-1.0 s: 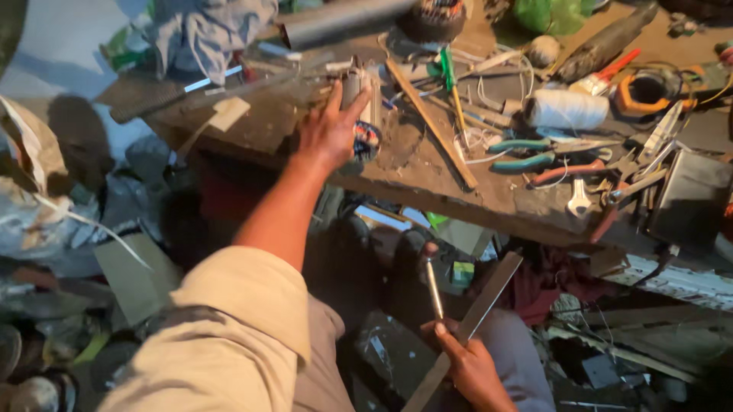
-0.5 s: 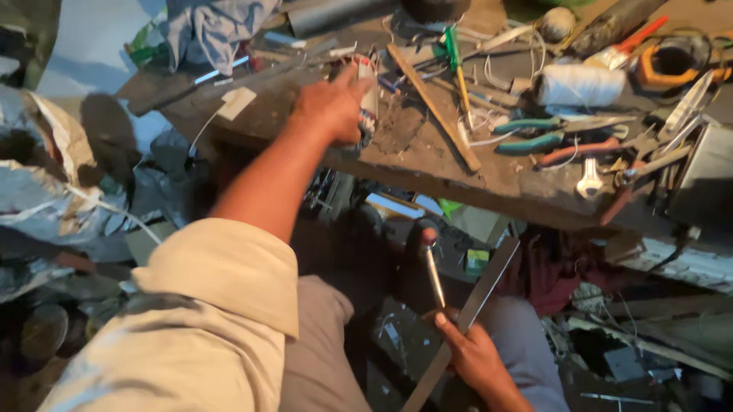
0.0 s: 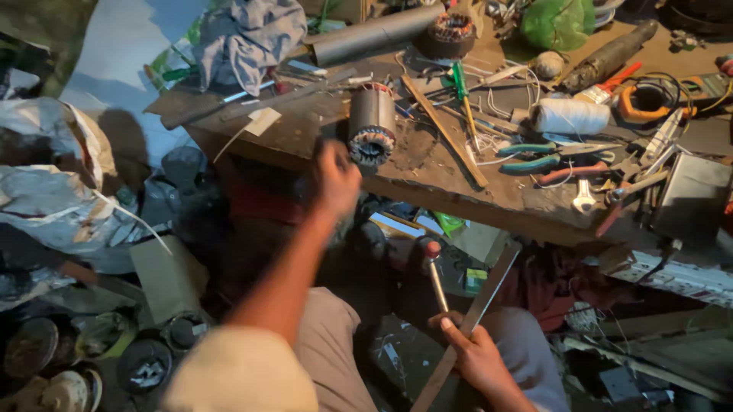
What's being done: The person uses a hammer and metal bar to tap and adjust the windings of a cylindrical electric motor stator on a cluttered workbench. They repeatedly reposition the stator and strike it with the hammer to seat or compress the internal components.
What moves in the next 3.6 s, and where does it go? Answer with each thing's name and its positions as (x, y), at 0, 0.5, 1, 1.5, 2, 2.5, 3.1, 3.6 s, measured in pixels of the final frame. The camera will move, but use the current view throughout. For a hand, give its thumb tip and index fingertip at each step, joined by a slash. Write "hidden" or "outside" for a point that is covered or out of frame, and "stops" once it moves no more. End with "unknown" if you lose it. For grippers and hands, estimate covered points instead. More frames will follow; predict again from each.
small red-headed hammer: (446, 314) (422, 298) (428, 319) (422, 315) (380, 225) (422, 257) (422, 307) (413, 328)
flat metal bar: (467, 324) (374, 287) (361, 235) (362, 230) (361, 235) (367, 248) (436, 316) (431, 328)
left hand: (356, 171)/(350, 158) (379, 318)/(383, 330) (366, 249)/(371, 264) (365, 235)/(370, 247) (361, 236)/(365, 250) (370, 268)/(377, 284) (415, 353)/(410, 363) (345, 154)/(366, 120)
right hand: (444, 319)/(431, 325) (424, 289)/(419, 272) (416, 317)/(423, 292) (416, 317)/(420, 286) (385, 250)/(368, 208) (427, 286)/(422, 237) (428, 306)/(417, 308) (411, 333)/(404, 339)

